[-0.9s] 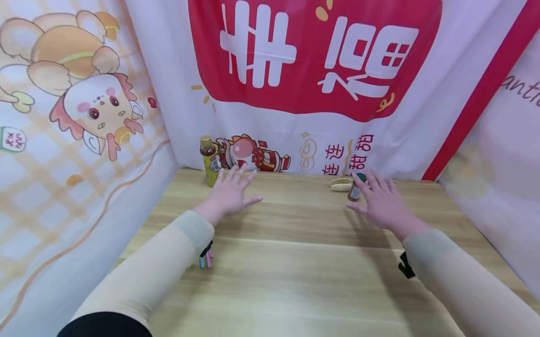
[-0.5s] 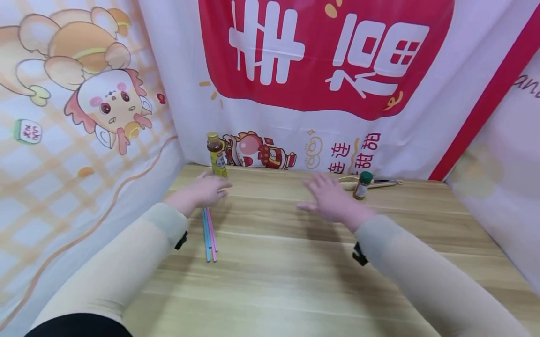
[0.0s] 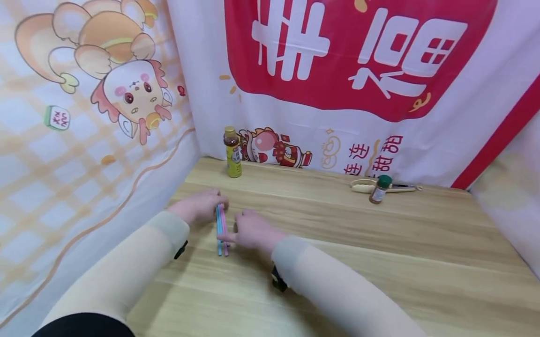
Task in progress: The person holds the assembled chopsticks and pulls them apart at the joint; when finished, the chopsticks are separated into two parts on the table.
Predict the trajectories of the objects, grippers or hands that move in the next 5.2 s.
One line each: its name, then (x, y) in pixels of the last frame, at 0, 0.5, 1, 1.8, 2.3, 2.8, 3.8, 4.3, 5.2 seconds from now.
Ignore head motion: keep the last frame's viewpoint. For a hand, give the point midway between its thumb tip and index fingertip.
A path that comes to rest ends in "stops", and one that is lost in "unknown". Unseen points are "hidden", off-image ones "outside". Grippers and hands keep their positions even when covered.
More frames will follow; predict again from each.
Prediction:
blue chopstick tip half: (219, 218) (238, 215) (285, 207) (302, 202) (306, 203) (307, 208) (305, 203) (307, 203) (302, 198)
blue chopstick handle half: (219, 243) (244, 225) (298, 210) (315, 203) (318, 204) (316, 209) (318, 205) (320, 205) (327, 203)
pink chopstick tip half: (223, 218) (240, 213) (287, 204) (304, 197) (309, 199) (306, 194) stops
pink chopstick handle half: (226, 243) (246, 222) (299, 207) (317, 199) (319, 200) stops
left hand: (220, 211) (237, 212) (280, 206) (297, 198) (301, 201) stops
right hand: (225, 234) (240, 228) (296, 211) (313, 202) (315, 205) (312, 210) (314, 207) (317, 206) (330, 204)

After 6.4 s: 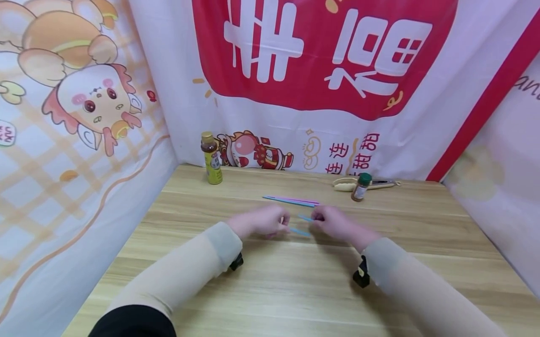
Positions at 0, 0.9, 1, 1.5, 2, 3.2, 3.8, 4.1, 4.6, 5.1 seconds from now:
blue chopstick handle half: (309, 219) (298, 230) stops
blue chopstick tip half: (277, 198) (277, 198) (277, 198) (277, 198) (277, 198) (288, 196) (294, 189) (295, 191) (275, 185) (264, 216)
blue chopstick handle half: (302, 204) (302, 204) (302, 204) (302, 204) (302, 204) (306, 198) (306, 190) (308, 193) (329, 188) (327, 195)
left hand: (283, 230) (280, 236) (280, 235) (280, 211) (277, 198) (281, 196) (285, 191) (287, 194) (271, 190) (257, 215)
right hand: (308, 222) (298, 230) (299, 231) (303, 213) (301, 205) (307, 198) (304, 194) (307, 196) (327, 193) (325, 197)

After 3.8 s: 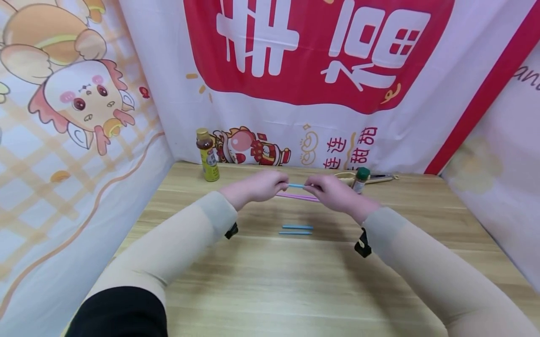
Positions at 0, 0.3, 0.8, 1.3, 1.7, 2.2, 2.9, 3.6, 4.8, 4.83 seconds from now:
blue chopstick tip half: (290, 185) (291, 187) (272, 182) (261, 213) (263, 234) stops
blue chopstick handle half: (304, 186) (305, 189) (327, 184) (325, 191) (278, 213) (263, 223) stops
left hand: (283, 188) (284, 191) (267, 187) (254, 213) (252, 233) (250, 234) (244, 234) (256, 189) (282, 199) (282, 199)
right hand: (301, 190) (304, 193) (324, 189) (322, 193) (281, 212) (264, 224) (270, 225) (303, 191) (306, 200) (306, 200)

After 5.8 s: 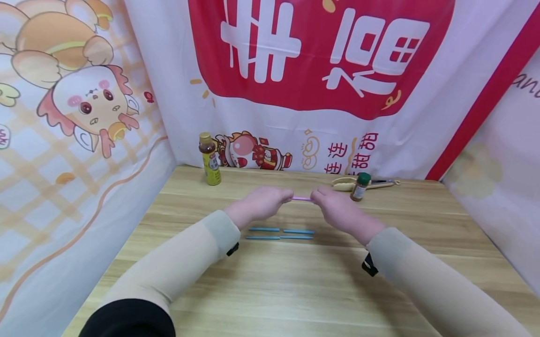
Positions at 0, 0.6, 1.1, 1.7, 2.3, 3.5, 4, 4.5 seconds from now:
pink chopstick tip half: (294, 198) (294, 198) (287, 193) (276, 188) (335, 235) (328, 238) stops
pink chopstick handle half: (309, 199) (308, 199) (314, 197) (358, 198) (343, 221) (331, 232) stops
left hand: (286, 202) (285, 202) (275, 196) (266, 192) (320, 231) (311, 235) (305, 215) (283, 192)
right hand: (309, 203) (308, 202) (319, 199) (357, 200) (340, 221) (329, 232) (328, 216) (303, 199)

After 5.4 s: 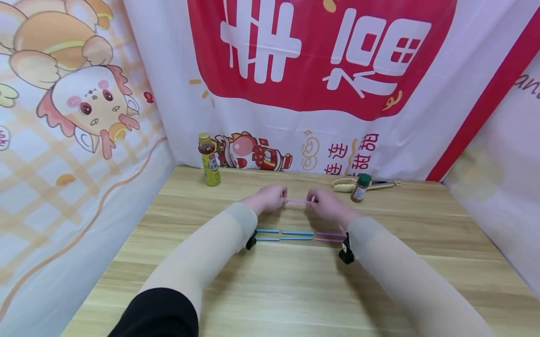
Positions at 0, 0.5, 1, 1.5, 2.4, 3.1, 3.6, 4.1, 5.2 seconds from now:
light pink chopstick tip half: (288, 200) (292, 190) (296, 198) (295, 201) (295, 205) (295, 208) (295, 209) (243, 192) (361, 234)
light pink chopstick handle half: (307, 203) (309, 193) (311, 199) (311, 202) (313, 206) (313, 210) (313, 210) (374, 197) (376, 222)
left hand: (283, 200) (290, 190) (289, 202) (287, 205) (287, 209) (289, 213) (288, 214) (241, 197) (340, 230)
right hand: (303, 204) (305, 196) (307, 202) (307, 204) (308, 208) (309, 212) (308, 212) (366, 200) (372, 223)

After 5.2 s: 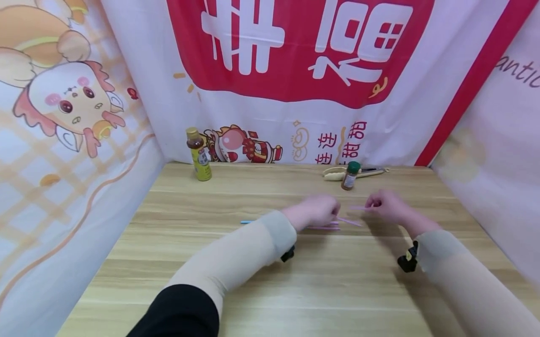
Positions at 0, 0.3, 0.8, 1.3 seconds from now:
light pink chopstick tip half: (348, 221) (357, 228) (361, 231) (362, 231)
light pink chopstick handle half: (363, 209) (358, 218) (360, 220) (360, 223)
left hand: (329, 219) (339, 224) (344, 227) (343, 228)
right hand: (361, 211) (357, 219) (355, 220) (356, 225)

